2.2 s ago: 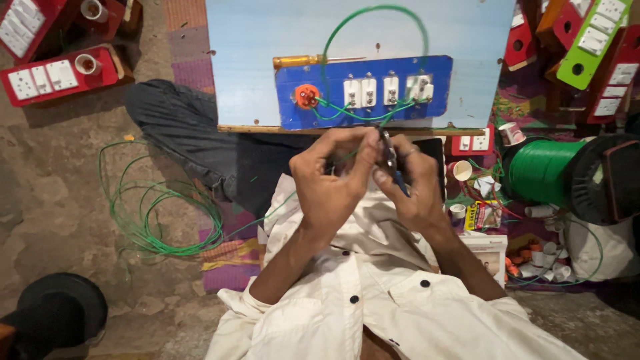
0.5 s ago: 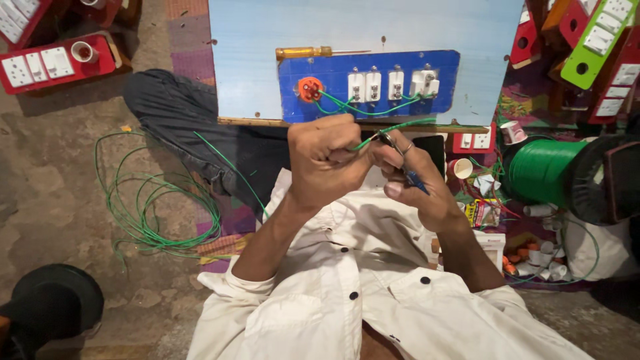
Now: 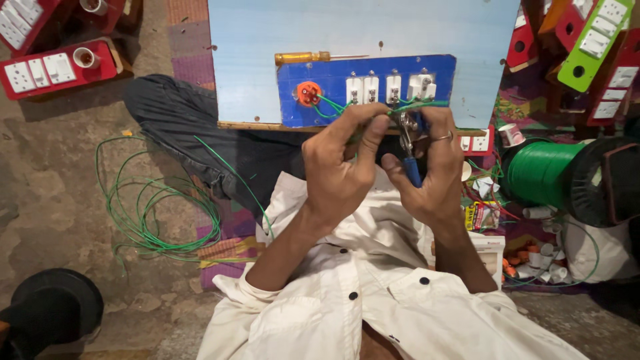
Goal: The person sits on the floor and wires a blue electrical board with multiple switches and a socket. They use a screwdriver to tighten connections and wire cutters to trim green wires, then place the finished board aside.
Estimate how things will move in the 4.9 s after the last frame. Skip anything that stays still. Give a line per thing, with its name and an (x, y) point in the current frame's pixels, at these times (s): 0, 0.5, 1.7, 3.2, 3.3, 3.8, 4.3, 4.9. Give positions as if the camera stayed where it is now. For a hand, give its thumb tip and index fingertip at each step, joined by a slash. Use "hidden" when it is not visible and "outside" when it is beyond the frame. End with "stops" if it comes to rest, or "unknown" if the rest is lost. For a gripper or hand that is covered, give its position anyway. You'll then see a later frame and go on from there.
blue-handled wire cutters: (409, 146) (420, 141) (410, 144) (575, 159) (561, 137) (388, 155) (402, 154) (400, 158)
short green wire piece: (392, 110) (387, 107) (386, 113) (358, 148) (356, 146) (360, 146) (371, 121) (349, 141)
left hand: (384, 119)/(381, 109) (370, 116)/(376, 103) (381, 119)/(379, 117) (337, 117)/(334, 120) (335, 116)/(349, 105) (354, 118)/(345, 86) (370, 132)/(356, 113) (378, 135)/(326, 156)
right hand: (383, 154)/(411, 114) (397, 142)/(423, 119) (391, 166)/(400, 116) (611, 130)/(575, 117) (548, 145)/(540, 115) (365, 169)/(382, 126) (385, 156)/(407, 135) (385, 200)/(377, 150)

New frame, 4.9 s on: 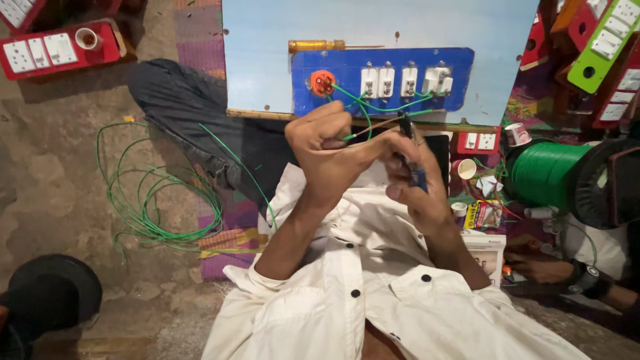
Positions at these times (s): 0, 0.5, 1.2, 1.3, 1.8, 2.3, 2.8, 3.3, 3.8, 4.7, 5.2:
blue-handled wire cutters: (411, 152) (417, 139) (442, 20) (441, 7) outside outside hidden hidden hidden hidden hidden
short green wire piece: (360, 133) (369, 134) (351, 136) (360, 137) (393, 144) (402, 131) (411, 130) (407, 167) (382, 149) (447, 153) (437, 139)
left hand: (392, 128)/(337, 147) (352, 98)/(343, 131) (331, 89)/(334, 82) (338, 86)/(340, 78) (422, 141)/(420, 122) (408, 135)/(404, 116) (411, 143)/(404, 123) (446, 163)/(385, 182) (382, 144)/(374, 154) (430, 160)/(448, 145) (412, 148)/(430, 131)
right hand: (394, 194)/(387, 144) (392, 178)/(401, 127) (411, 70)/outside (389, 52)/outside (488, 107)/(474, 111) (478, 106)/(454, 96) (482, 116)/(506, 98) (430, 145)/(466, 107) (521, 115)/(527, 98) (550, 157)/(562, 166) (508, 157)/(542, 134)

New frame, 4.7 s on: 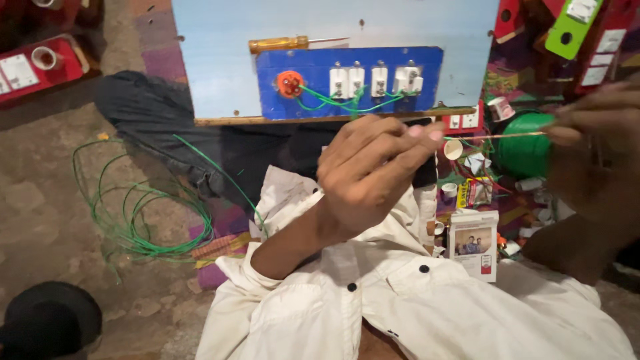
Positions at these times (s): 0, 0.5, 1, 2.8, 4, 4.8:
yellow-handled screwdriver: (288, 43) (288, 43) (288, 43) hidden (433, 92) (407, 94)
blue switch board: (349, 82) (349, 82) (349, 82) (360, 77) (366, 79) (367, 77)
short green wire piece: (435, 137) (422, 125) (414, 125) (340, 118) (383, 80) (360, 83)
left hand: (417, 148)/(434, 131) (396, 136)/(413, 118) (402, 127)/(409, 119) (368, 95)/(336, 78) (403, 90)/(381, 79) (381, 86)/(360, 88)
right hand: (542, 130)/(555, 137) (499, 135)/(532, 107) (492, 99)/(504, 98) unknown

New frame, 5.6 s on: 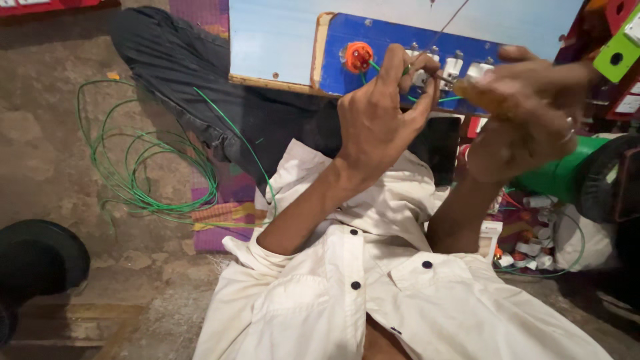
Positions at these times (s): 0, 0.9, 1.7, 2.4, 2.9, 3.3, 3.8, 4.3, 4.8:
yellow-handled screwdriver: (478, 95) (463, 87) (488, 70) (487, 99) (515, 92) (493, 92) (454, 83) stops
short green wire piece: (410, 68) (396, 79) (393, 97) (339, 82) (339, 75) (354, 74) (357, 69) (388, 68) (357, 69)
left hand: (435, 79)/(414, 63) (418, 76)/(400, 71) (426, 81)/(400, 60) (357, 96)/(380, 59) (344, 87)/(367, 55) (363, 86)/(382, 51) (379, 77)/(379, 53) (370, 94)/(379, 50) (366, 88)/(379, 55)
right hand: (503, 108)/(521, 86) (454, 131)/(500, 91) (503, 128)/(557, 72) (432, 81)/(449, 84) (468, 74)/(478, 76) (445, 76)/(457, 68) (424, 74)/(428, 63) (424, 72)/(427, 69) (424, 73)/(428, 71)

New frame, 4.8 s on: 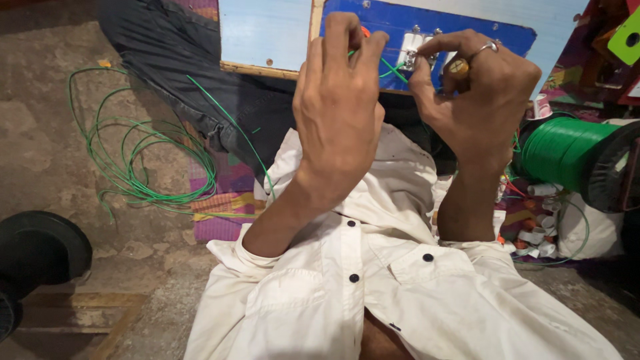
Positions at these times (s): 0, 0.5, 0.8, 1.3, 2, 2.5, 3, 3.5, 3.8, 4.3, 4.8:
yellow-handled screwdriver: (458, 69) (466, 83) (465, 81) (456, 75) (470, 77) (480, 81) (479, 79) (472, 77) (475, 72) (483, 60) (480, 58)
short green wire piece: (353, 54) (381, 65) (378, 67) (376, 67) (387, 70) (392, 67) (392, 65) (398, 64) hidden hidden hidden
left hand: (363, 74)/(376, 38) (361, 86)/(386, 33) (363, 75)/(386, 32) (367, 64)/(377, 27) (374, 70)/(397, 35) (390, 54)/(397, 28) (374, 59)/(386, 40) (393, 55)/(399, 34) (399, 63)/(407, 37) (423, 61)/(416, 41) (421, 64)/(418, 47)
right hand: (424, 58)/(429, 56) (445, 60)/(443, 54) (432, 69)/(435, 53) (435, 63)/(435, 56) (446, 68)/(447, 53) (449, 69)/(456, 56) (457, 69)/(458, 62) (456, 71)/(462, 58) (512, 72)/(525, 40) (496, 73)/(541, 53) (511, 75)/(513, 64)

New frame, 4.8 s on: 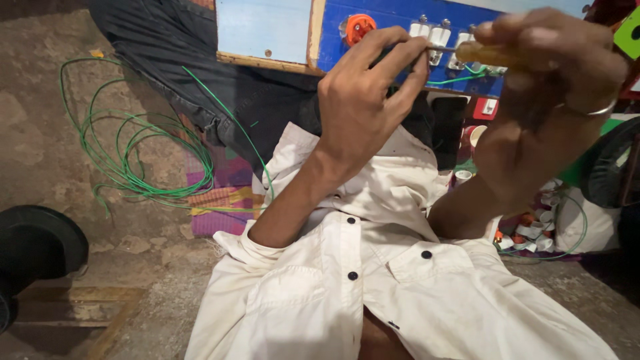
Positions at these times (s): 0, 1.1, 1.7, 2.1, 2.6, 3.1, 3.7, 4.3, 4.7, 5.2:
yellow-handled screwdriver: (484, 54) (465, 59) (519, 59) (508, 63) (481, 77) (490, 76) (487, 79) (538, 71) (522, 75) (512, 76)
left hand: (423, 59)/(421, 41) (430, 59)/(429, 35) (450, 62)/(438, 28) (439, 60)/(435, 44) (440, 64)/(438, 39) (440, 65)/(440, 41) (440, 65)/(439, 36) (465, 70)/(462, 55) (464, 69)/(468, 49) (467, 70)/(473, 42)
right hand: (516, 71)/(518, 60) (465, 82)/(489, 55) (512, 59)/(566, 43) (517, 66)/(572, 53) (510, 90)/(530, 68) (500, 74)/(514, 47) (532, 75)/(576, 43) (564, 95)/(620, 53) (530, 89)/(578, 52) (541, 91)/(579, 61)

